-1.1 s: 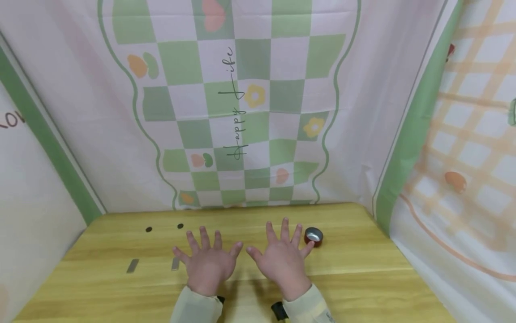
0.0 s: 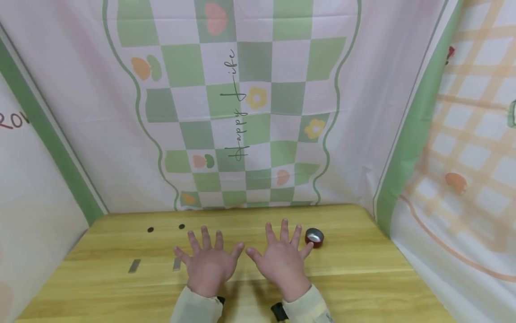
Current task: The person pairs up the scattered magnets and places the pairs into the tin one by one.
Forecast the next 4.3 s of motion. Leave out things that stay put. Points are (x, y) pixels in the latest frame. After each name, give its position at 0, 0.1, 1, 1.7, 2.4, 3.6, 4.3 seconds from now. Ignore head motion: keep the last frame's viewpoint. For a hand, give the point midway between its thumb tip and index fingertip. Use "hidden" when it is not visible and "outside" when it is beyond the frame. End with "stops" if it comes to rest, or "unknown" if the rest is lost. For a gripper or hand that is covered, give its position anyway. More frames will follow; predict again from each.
rectangular silver magnet: (135, 266) (135, 266) (135, 266) (135, 266) (135, 266) (134, 268) (150, 270)
left hand: (242, 239) (242, 239) (137, 251) (139, 265) (145, 265) (148, 265) (164, 267)
right hand: (268, 235) (267, 235) (249, 217) (211, 260) (193, 261) (185, 266) (186, 268)

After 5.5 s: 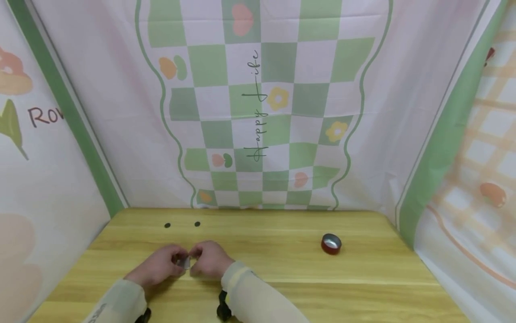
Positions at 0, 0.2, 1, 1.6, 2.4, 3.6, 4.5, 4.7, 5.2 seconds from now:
small round red tin: (331, 244) (331, 244) (331, 244) (331, 244) (331, 244) (330, 244) (330, 246) (327, 247) (320, 252)
rectangular silver magnet: (182, 264) (182, 263) (181, 262) (181, 264) (180, 267) (180, 264) (186, 258) (189, 257) (201, 254)
rectangular silver magnet: (187, 264) (187, 263) (186, 263) (185, 265) (186, 267) (185, 264) (192, 259) (196, 258) (207, 255)
left hand: (197, 263) (197, 264) (199, 265) (198, 269) (199, 271) (199, 268) (204, 260) (207, 259) (219, 255)
right hand: (201, 265) (201, 265) (204, 261) (314, 216) (342, 240) (338, 242) (338, 245) (335, 246) (328, 252)

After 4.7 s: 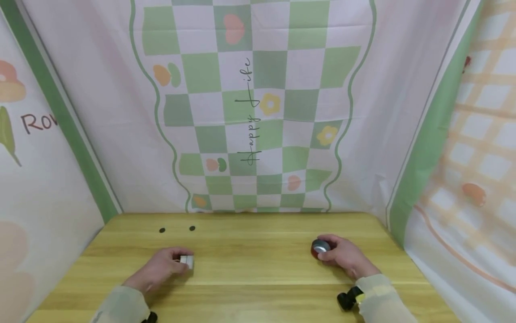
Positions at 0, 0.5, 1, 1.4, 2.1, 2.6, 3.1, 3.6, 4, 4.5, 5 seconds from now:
small round red tin: (320, 249) (313, 254) (298, 258) (284, 264) (276, 265) stops
rectangular silver magnet: (184, 261) (196, 258) (218, 252) (239, 255) (260, 258) (266, 261) (271, 263) stops
rectangular silver magnet: (190, 262) (202, 258) (225, 253) (247, 256) (265, 260) (272, 261) (276, 263) stops
left hand: (202, 262) (213, 259) (235, 253) (256, 257) (275, 261) (283, 262) (286, 265) (287, 266) (287, 266) (286, 267) (280, 264)
right hand: (328, 247) (321, 253) (306, 258) (292, 265) (280, 268) stops

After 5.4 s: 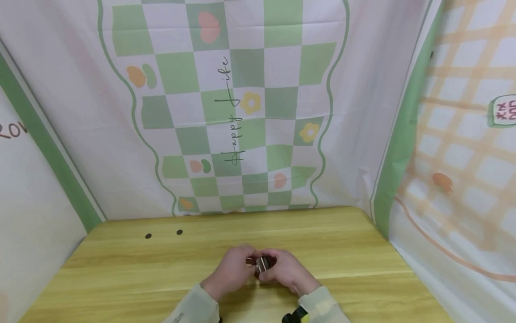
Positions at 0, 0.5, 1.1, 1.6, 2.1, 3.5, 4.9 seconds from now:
left hand: (268, 262) (274, 268) (274, 271) (274, 271) (263, 263) (240, 259) (152, 249)
right hand: (268, 267) (268, 267) (268, 266) (267, 267) (269, 268) (275, 241) (212, 236)

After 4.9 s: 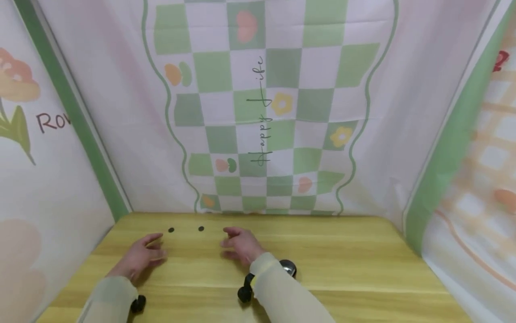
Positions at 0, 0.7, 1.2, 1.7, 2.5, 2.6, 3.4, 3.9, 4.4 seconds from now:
round black magnet: (171, 230) (171, 230) (173, 230) (176, 232) (184, 246) (185, 246) (191, 249) stops
round black magnet: (201, 229) (201, 229) (201, 228) (200, 230) (197, 246) (197, 245) (198, 248) stops
left hand: (175, 244) (179, 231) (182, 230) (185, 232) (195, 246) (196, 247) (203, 250) stops
right hand: (233, 236) (219, 228) (211, 228) (209, 233) (207, 246) (207, 247) (210, 249) (236, 229) (305, 228)

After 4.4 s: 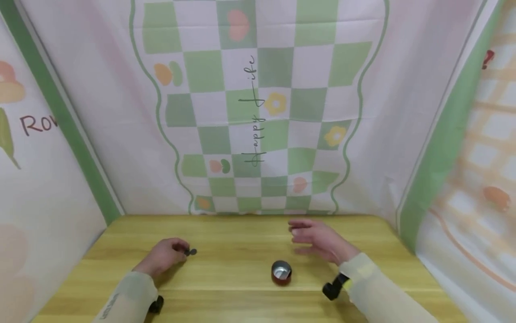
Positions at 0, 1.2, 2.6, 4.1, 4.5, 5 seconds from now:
round black magnet: (188, 252) (188, 253) (192, 253) (188, 254) (193, 252) (207, 248)
round black magnet: (193, 252) (194, 253) (195, 254) hidden (196, 253) (212, 249)
left hand: (198, 253) (199, 252) (206, 254) (202, 254) (208, 252) (226, 248)
right hand: (300, 229) (289, 270) (289, 270) (290, 270) (290, 270) (286, 271)

